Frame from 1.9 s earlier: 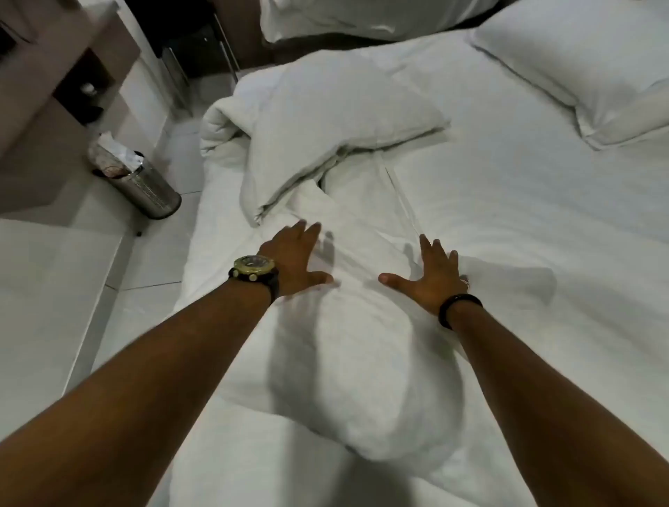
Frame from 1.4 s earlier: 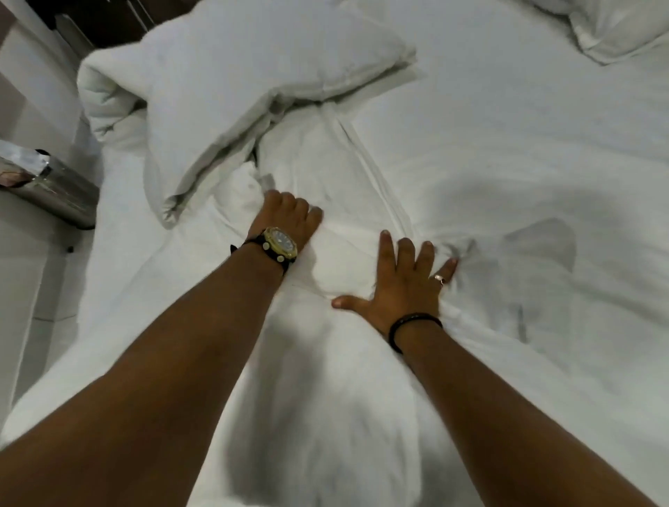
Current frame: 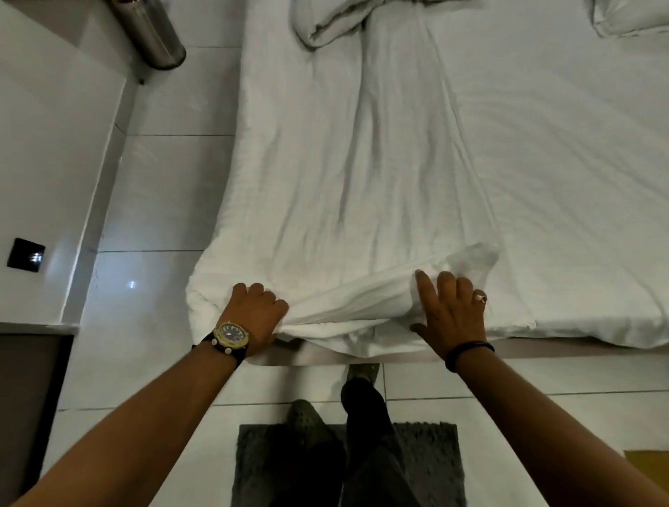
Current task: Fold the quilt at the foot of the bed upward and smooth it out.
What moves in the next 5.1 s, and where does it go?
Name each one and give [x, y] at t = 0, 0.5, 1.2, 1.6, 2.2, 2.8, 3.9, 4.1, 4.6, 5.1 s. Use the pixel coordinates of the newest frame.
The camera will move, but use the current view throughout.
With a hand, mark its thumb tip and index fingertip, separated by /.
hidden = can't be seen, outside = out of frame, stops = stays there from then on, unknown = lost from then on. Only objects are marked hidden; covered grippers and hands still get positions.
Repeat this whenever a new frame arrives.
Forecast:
white quilt: [340, 167] [347, 196] [352, 207] [346, 225] [348, 214] [361, 213] stops
left hand: [261, 337]/[267, 311] [240, 371]/[251, 358] [335, 336]/[325, 312] [334, 312]/[320, 284] [349, 286]/[334, 255] [301, 226]/[273, 199] [319, 134]/[299, 106] [315, 130]/[296, 107] [288, 262]/[268, 239] [325, 344]/[317, 301]
right hand: [417, 332]/[427, 276] [429, 350]/[431, 329] [452, 405]/[443, 397] [448, 285]/[468, 292] [460, 253]/[477, 236] [431, 215]/[461, 202] [389, 122]/[406, 99] [392, 115]/[414, 101] [398, 252]/[425, 237] [384, 331]/[415, 301]

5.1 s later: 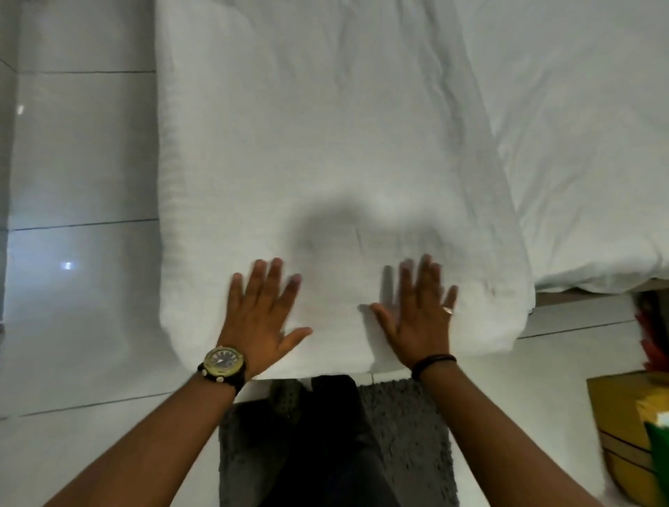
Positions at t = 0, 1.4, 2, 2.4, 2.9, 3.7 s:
white quilt: [334, 167] [334, 167] [334, 167] [334, 167] [334, 167] [341, 84]
left hand: [308, 327]/[293, 275] [218, 58]/[248, 26] [305, 70]/[349, 65] [369, 16]/outside [369, 15]/outside outside
right hand: [377, 304]/[410, 266] [291, 154]/[332, 152] [295, 151]/[335, 150] [353, 39]/[390, 55] [410, 94]/[440, 130] outside

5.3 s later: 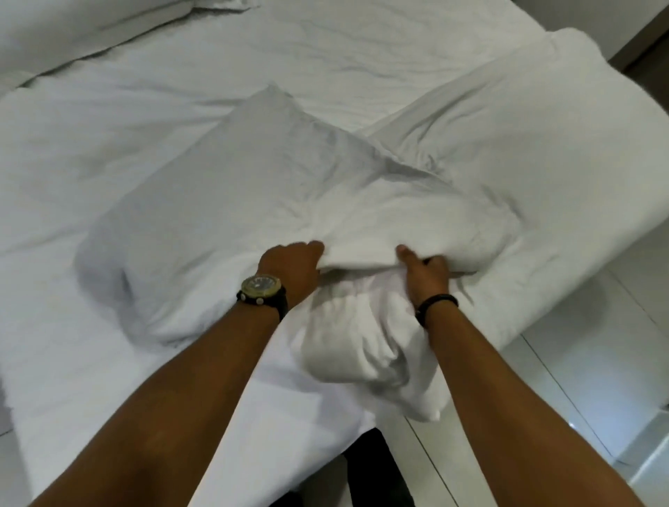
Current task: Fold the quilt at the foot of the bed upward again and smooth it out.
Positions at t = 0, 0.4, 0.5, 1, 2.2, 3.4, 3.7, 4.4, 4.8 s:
white quilt: [397, 209] [341, 249] [345, 250] [356, 254] [251, 305] [247, 342] [295, 312] [472, 208] [472, 208]
left hand: [319, 260]/[315, 241] [53, 348]/[66, 320] unknown
right hand: [399, 243]/[409, 246] [162, 352]/[175, 351] unknown

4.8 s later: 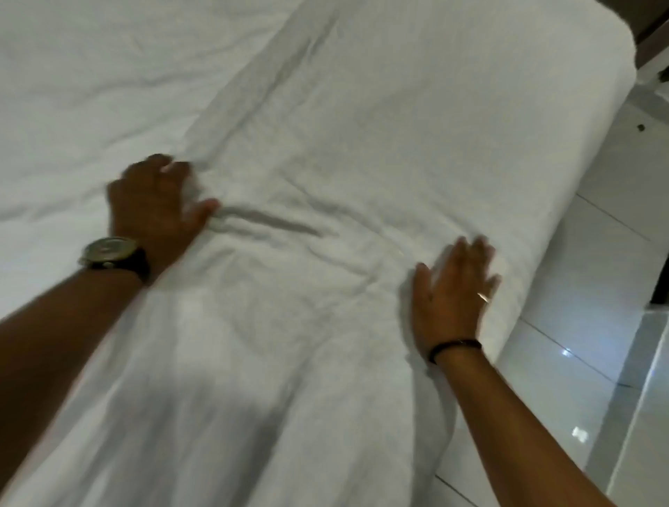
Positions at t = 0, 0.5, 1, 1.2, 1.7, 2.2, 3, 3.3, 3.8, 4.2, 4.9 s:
white quilt: [345, 251] [345, 251] [345, 251] [345, 251] [345, 251] [345, 251] outside outside outside outside outside
left hand: [235, 201]/[209, 170] [289, 213]/[274, 156] [141, 430]/[141, 350] outside/[40, 480] outside outside outside outside outside outside outside
right hand: [413, 263]/[452, 239] [419, 257]/[469, 239] [238, 439]/[287, 382] outside/[260, 500] outside outside outside outside outside outside outside

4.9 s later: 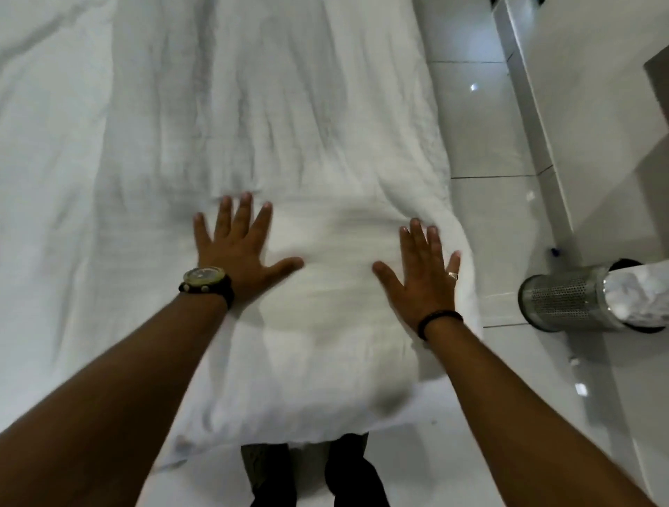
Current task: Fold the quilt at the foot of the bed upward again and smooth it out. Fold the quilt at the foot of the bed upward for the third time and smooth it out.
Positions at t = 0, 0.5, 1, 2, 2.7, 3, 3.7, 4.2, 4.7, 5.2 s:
white quilt: [282, 199] [282, 199] [282, 199] [289, 260] [284, 285] [285, 300] [302, 402] [244, 354] [251, 27] [286, 96]
left hand: [295, 259]/[263, 203] [290, 245]/[254, 194] [291, 248]/[256, 197] [189, 442]/[74, 429] [173, 439]/[135, 410] outside/[173, 464] outside outside outside [242, 136]/[209, 94]
right hand: [379, 264]/[407, 229] [413, 159]/[436, 161] [387, 149]/[422, 134] [440, 388]/[441, 395] [431, 494]/[440, 479] [389, 506]/[405, 485] outside outside outside [373, 130]/[405, 107]

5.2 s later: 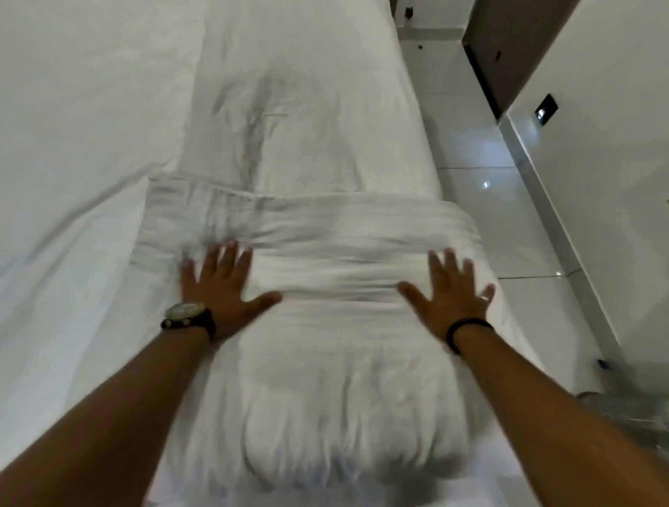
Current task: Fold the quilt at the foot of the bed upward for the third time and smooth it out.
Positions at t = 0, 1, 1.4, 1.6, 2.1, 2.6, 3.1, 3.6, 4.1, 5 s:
white quilt: [319, 251] [312, 282] [292, 298] [273, 359] [297, 485] [316, 174] [309, 185] stops
left hand: [276, 293]/[248, 249] [169, 449]/[214, 397] outside/[142, 484] outside outside [71, 136]/[66, 34] [233, 340]/[227, 253] [191, 248]/[159, 209] [266, 203]/[246, 171] [292, 198]/[271, 166]
right hand: [404, 285]/[434, 256] [482, 441]/[453, 401] outside outside outside [494, 91]/[500, 10] [326, 291]/[357, 235] [414, 254]/[447, 233] [384, 198]/[414, 182] [372, 197]/[394, 179]

